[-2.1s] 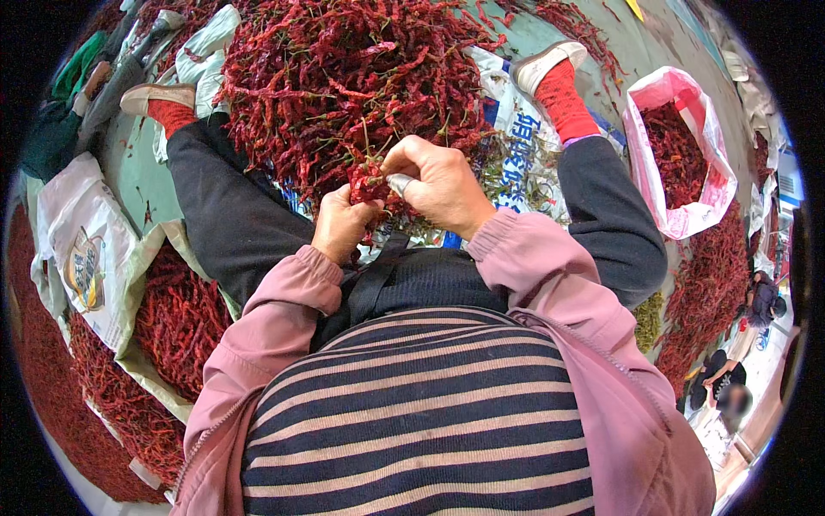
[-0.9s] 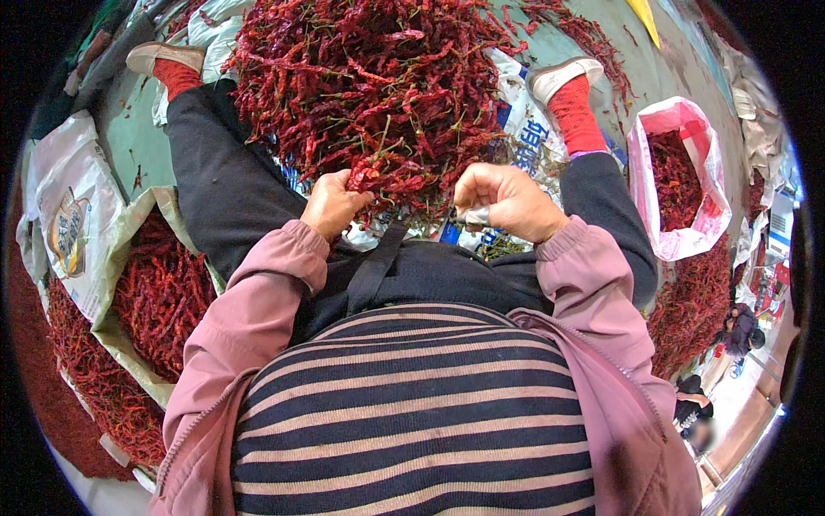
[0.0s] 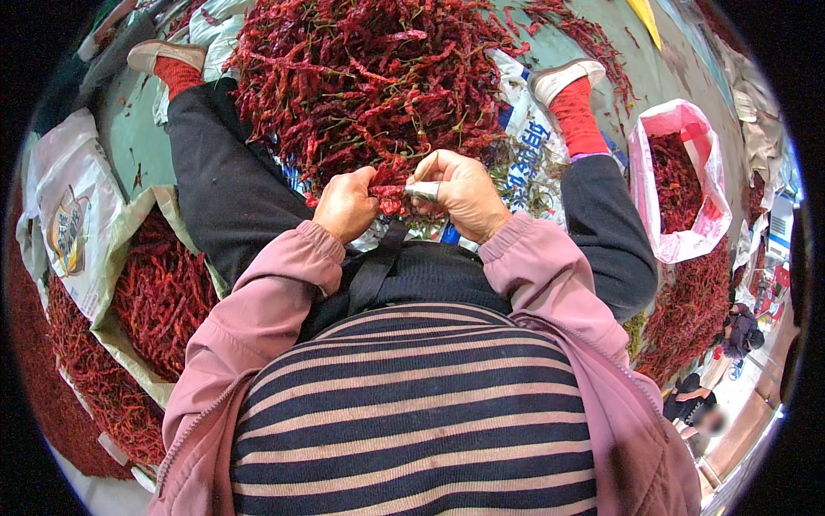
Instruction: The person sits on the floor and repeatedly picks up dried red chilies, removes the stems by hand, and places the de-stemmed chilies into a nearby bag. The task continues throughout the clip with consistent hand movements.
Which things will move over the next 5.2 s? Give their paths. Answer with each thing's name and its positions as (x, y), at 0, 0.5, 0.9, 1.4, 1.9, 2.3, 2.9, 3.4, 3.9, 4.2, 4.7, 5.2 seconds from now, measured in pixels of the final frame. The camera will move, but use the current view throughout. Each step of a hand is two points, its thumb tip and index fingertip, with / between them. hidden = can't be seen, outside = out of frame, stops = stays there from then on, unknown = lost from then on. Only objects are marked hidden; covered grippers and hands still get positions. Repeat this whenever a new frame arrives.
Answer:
bunch of dried red chilies: (388, 193) (416, 220) (392, 191) (408, 202) (420, 221) (424, 231) (409, 222) (416, 226) (390, 212) (300, 164) (333, 177) (341, 173)
left hand: (373, 195)/(373, 185) (389, 233)/(386, 231) (392, 210)/(402, 195) (397, 218)/(397, 201) (394, 223)/(395, 217) (402, 236)/(409, 230) (397, 235)/(398, 223) (399, 234)/(394, 222) (383, 225)/(382, 217) (297, 129)/(302, 146) (323, 131)/(327, 159) (330, 149)/(355, 147)
right hand: (411, 187)/(416, 181) (460, 143)/(462, 138) (496, 198)/(486, 186) (427, 177)/(433, 169) (441, 188)/(442, 183) (452, 194)/(458, 191) (439, 219)/(437, 200) (428, 213)/(428, 192) (459, 232)/(459, 211) (476, 217)/(463, 194) (384, 195)/(377, 168) (404, 193)/(396, 178)

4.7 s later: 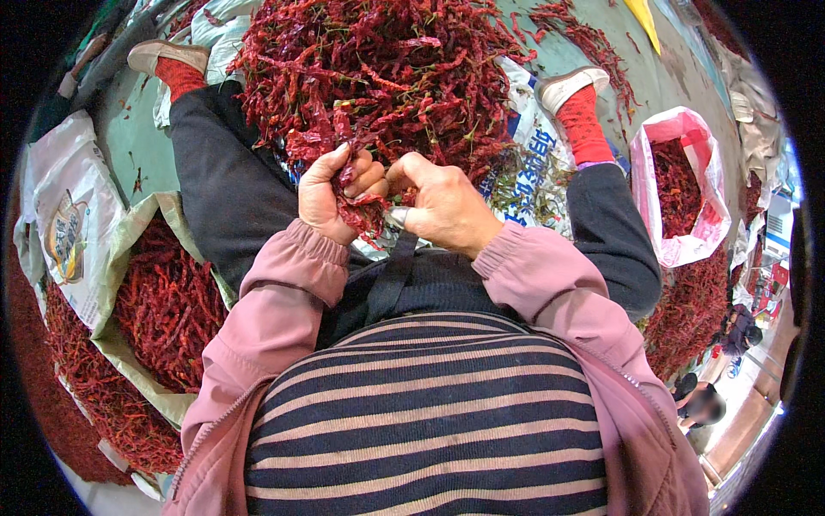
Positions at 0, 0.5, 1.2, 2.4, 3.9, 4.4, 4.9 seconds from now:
bunch of dried red chilies: (352, 187) (357, 182) (362, 177) (407, 196) (379, 174) stops
left hand: (341, 139)/(345, 169) (346, 158)/(372, 157) (380, 171)/(381, 167) (422, 200)/(430, 188) (395, 168)/(399, 159) (403, 178)/(395, 155) (407, 180)/(398, 163)
right hand: (402, 206)/(395, 178) (422, 204)/(413, 189) (432, 205)/(427, 198) (445, 196)/(444, 194) (409, 222)/(406, 224) (436, 209)/(429, 200) (425, 215)/(423, 210)

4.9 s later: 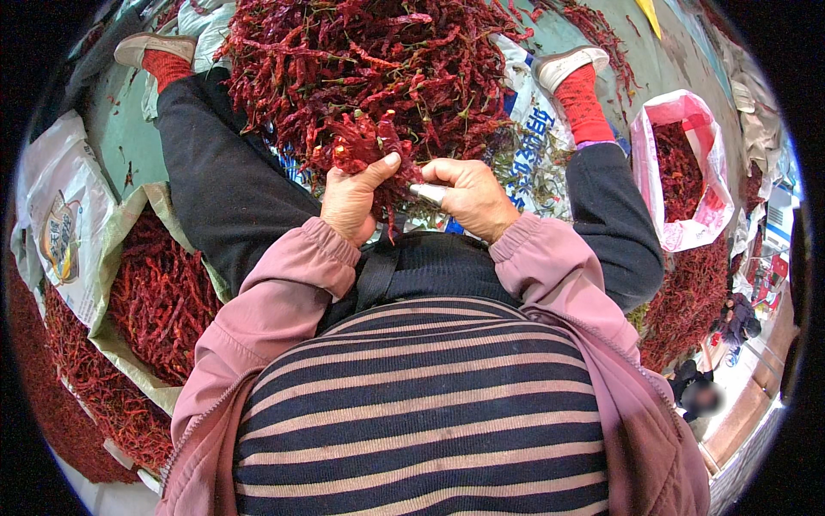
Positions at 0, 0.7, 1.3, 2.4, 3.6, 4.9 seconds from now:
bunch of dried red chilies: (371, 155) (162, 212) hidden hidden hidden hidden
small bunch of dried red chilies: hidden hidden hidden hidden (397, 165) (351, 187)
left hand: (397, 158)/(388, 141) (194, 213)/(179, 180) (201, 314)/(186, 296) (438, 184)/(442, 180) (413, 176)/(410, 172) (357, 169)/(360, 174)
right hand: (417, 194)/(415, 190) (436, 142)/(444, 128) (477, 127)/(476, 124) (445, 148)/(445, 148) (433, 194)/(425, 194) (428, 160)/(422, 154)

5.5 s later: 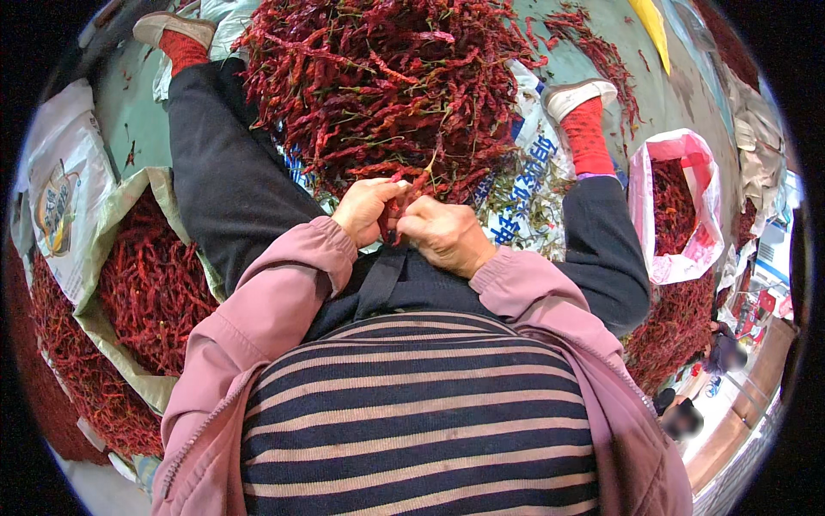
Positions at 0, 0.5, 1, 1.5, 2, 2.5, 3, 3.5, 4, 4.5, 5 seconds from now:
small bunch of dried red chilies: (393, 206) (407, 200) (424, 213) (379, 186) (392, 187) (394, 189) (370, 188) (412, 185) (362, 192) stops
left hand: (405, 183)/(410, 186) (417, 202)/(418, 204) (431, 218)/(427, 226) (399, 195)/(395, 193) (406, 180)/(409, 180) (414, 196)/(417, 188) (391, 185)/(386, 183) (423, 184)/(425, 188) (375, 190)/(379, 180) (367, 191)/(370, 186) (371, 192)/(373, 188)
right hand: (419, 234)/(411, 230) (441, 188)/(440, 180) (457, 198)/(456, 191) (455, 168)/(454, 161) (426, 219)/(421, 213) (475, 228)/(473, 222) (494, 189)/(491, 176) (443, 213)/(449, 207) (447, 209)/(437, 194) (425, 202)/(416, 182) (436, 190)/(430, 179)

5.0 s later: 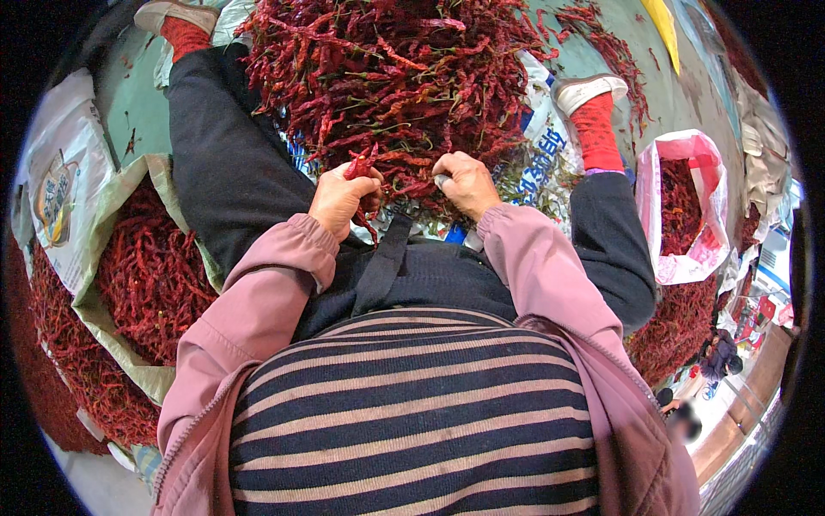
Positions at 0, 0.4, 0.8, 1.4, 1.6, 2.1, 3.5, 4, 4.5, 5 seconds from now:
small bunch of dried red chilies: (362, 178) (361, 179) (371, 178) (415, 168) (418, 168) (399, 165) (384, 173) (368, 158) (357, 184) (393, 175)
left hand: (376, 181)/(377, 176) (375, 181)/(377, 176) (385, 183)/(385, 178) (432, 166)/(429, 156) (436, 177)/(435, 160) (408, 153)/(414, 150) (401, 159)/(400, 155) (376, 141)/(377, 138) (380, 179)/(373, 175) (411, 169)/(409, 164)
right hand: (442, 180)/(436, 169) (441, 185)/(423, 171) (462, 184)/(452, 169) (445, 190)/(439, 176) (444, 192)/(444, 182) (499, 165)/(498, 162) (436, 194)/(434, 188) (448, 237)/(438, 229) (443, 170)/(442, 158) (434, 204)/(431, 187)

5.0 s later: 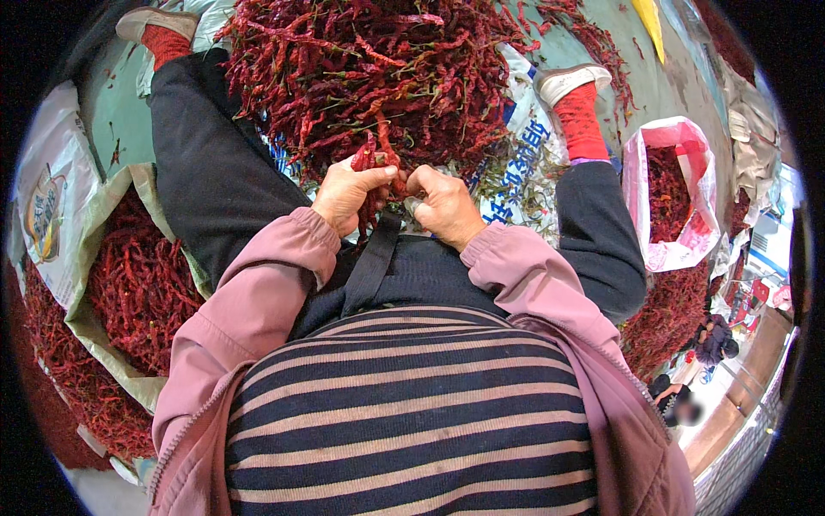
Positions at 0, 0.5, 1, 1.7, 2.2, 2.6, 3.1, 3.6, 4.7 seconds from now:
small bunch of dried red chilies: (375, 173) (371, 167) (326, 144) (342, 171) (368, 162) (374, 171) (391, 201) (347, 185) (352, 173)
left hand: (392, 166)/(390, 162) (383, 164)/(381, 155) (337, 138)/(339, 127) (365, 167)/(361, 163) (390, 164)/(392, 144) (393, 180)/(392, 167) (397, 209)/(400, 200) (360, 178)/(358, 169) (370, 161)/(368, 152)
right hand: (417, 201)/(413, 184) (416, 211)/(411, 205) (468, 221)/(464, 210) (421, 161)/(423, 151) (406, 174)/(397, 169) (404, 169)/(401, 165) (413, 208)/(409, 198) (435, 184)/(432, 173) (404, 168)/(401, 154)

